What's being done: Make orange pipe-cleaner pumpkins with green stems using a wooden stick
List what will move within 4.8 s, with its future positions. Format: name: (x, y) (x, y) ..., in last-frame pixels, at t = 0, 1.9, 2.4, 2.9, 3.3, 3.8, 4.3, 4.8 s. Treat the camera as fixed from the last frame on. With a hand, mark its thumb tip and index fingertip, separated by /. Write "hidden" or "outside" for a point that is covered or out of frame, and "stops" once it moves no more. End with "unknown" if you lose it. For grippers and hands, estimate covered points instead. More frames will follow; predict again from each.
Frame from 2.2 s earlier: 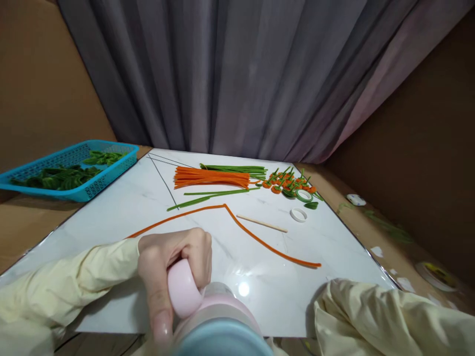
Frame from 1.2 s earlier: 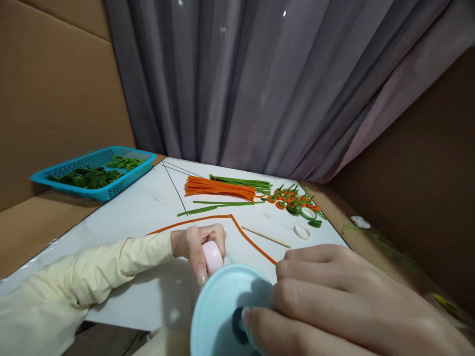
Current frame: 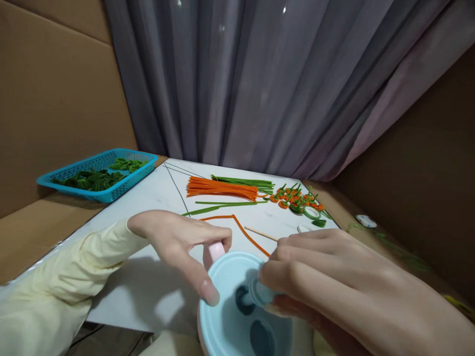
tumbler with blue lid and pink handle: (241, 309) (235, 299) (220, 304) (225, 282) (217, 274) (222, 274) (222, 257) (222, 257)
left hand: (212, 308)/(227, 263) (222, 295)/(230, 279) (203, 280)/(225, 281) (212, 242)/(246, 235) (210, 235)/(237, 233) (206, 236)/(238, 232) (203, 234)/(238, 219) (204, 233)/(239, 211)

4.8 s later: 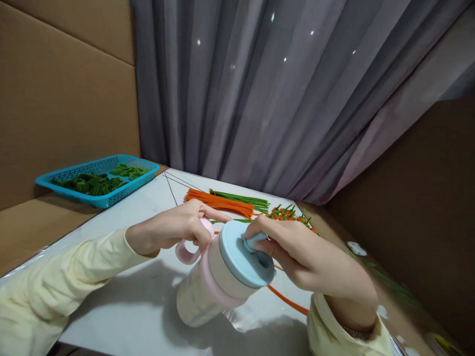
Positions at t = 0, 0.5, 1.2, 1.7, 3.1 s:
tumbler with blue lid and pink handle: (221, 275) (219, 271) (221, 271) (220, 256) (220, 257)
left hand: (205, 250)/(239, 230) (206, 251)/(236, 230) (205, 250)/(237, 231) (209, 241)/(236, 217) (208, 237)/(241, 213)
right hand: (263, 243)/(257, 251) (252, 243)/(263, 250) (261, 245)/(265, 255) (240, 231)/(274, 251) (248, 221)/(252, 230)

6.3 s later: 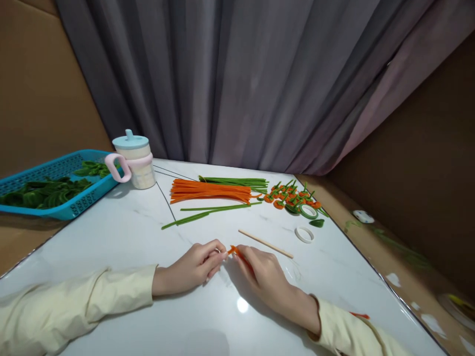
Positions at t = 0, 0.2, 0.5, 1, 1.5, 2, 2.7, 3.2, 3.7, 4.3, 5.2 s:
left hand: (227, 252)/(224, 264) (223, 254)/(227, 261) (220, 262)/(237, 253) (235, 254)/(227, 275) (233, 256)/(226, 276) (226, 261)/(236, 259) (227, 259)/(234, 257) (221, 265)/(238, 252) (217, 265)/(236, 253) (214, 269)/(237, 252) (219, 261)/(243, 246)
right hand: (239, 255)/(237, 258) (239, 256)/(238, 265) (240, 258)/(237, 267) (240, 263)/(238, 272) (240, 265)/(236, 272) (239, 266)/(236, 272) (239, 264)/(235, 270) (238, 264)/(234, 271) (238, 260)/(232, 262) (245, 264)/(233, 266) (243, 258)/(238, 263)

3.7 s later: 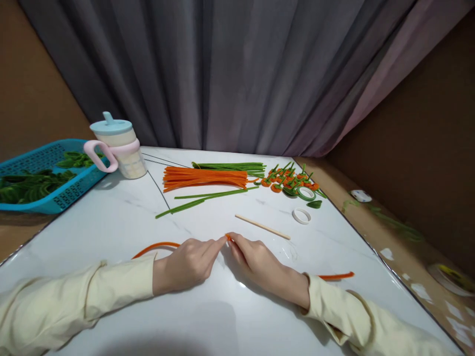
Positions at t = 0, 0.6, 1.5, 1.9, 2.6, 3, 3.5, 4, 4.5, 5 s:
long orange pipe cleaner: (228, 237) (227, 237) (232, 231) (231, 232) (229, 236) (229, 238) (231, 239) (231, 240) (234, 246) (232, 246)
left hand: (212, 251)/(231, 238) (209, 255)/(232, 237) (214, 246)/(238, 231) (208, 245)/(232, 233) (214, 247)/(230, 240) (216, 247)/(229, 241) (218, 242)/(229, 242) (220, 245)/(229, 244) (224, 252)/(228, 253) (221, 252)/(227, 255)
right hand: (233, 245)/(228, 246) (240, 248)/(229, 250) (239, 242)/(233, 247) (242, 244)/(235, 248) (240, 246)/(229, 234) (239, 245)/(233, 248) (243, 245)/(238, 254) (235, 243)/(234, 248) (243, 251)/(244, 263) (237, 250)/(238, 254)

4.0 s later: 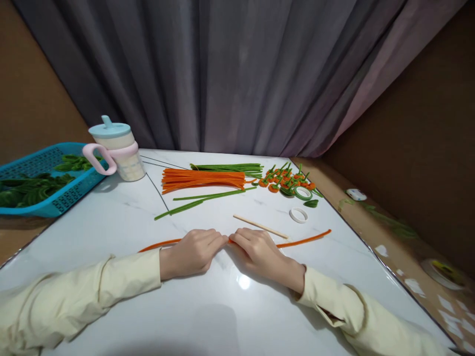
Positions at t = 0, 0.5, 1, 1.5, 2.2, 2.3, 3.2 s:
long orange pipe cleaner: (229, 239) (232, 246) (230, 246) (231, 249) (229, 253) (229, 250) (226, 251)
left hand: (218, 244)/(228, 243) (222, 251)/(227, 253) (220, 251)/(225, 255) (223, 256)/(229, 255) (218, 256)/(232, 250) (220, 253)/(235, 244) (225, 256)/(240, 240)
right hand: (234, 243)/(233, 248) (241, 250)/(242, 262) (235, 250)/(237, 254) (241, 257)/(240, 260) (235, 253)/(238, 259) stops

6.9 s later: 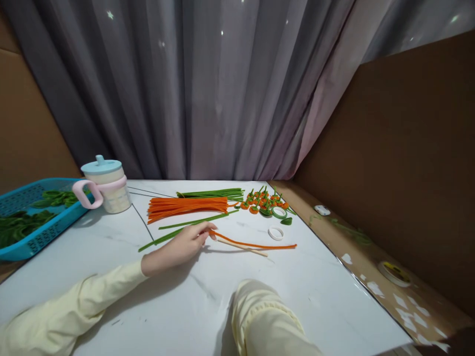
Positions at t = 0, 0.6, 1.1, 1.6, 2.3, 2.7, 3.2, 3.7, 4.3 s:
long orange pipe cleaner: (212, 232) (209, 249) (200, 251) (199, 229) (202, 237) (204, 233) (198, 234) (204, 227) (202, 232)
left hand: (208, 233)/(218, 231) (215, 244)/(221, 242) (204, 247)/(213, 240) (191, 239)/(208, 220) (183, 239)/(188, 252) (192, 241)/(204, 239) (180, 244)/(194, 238) (194, 234)/(199, 231) (186, 241)/(194, 240)

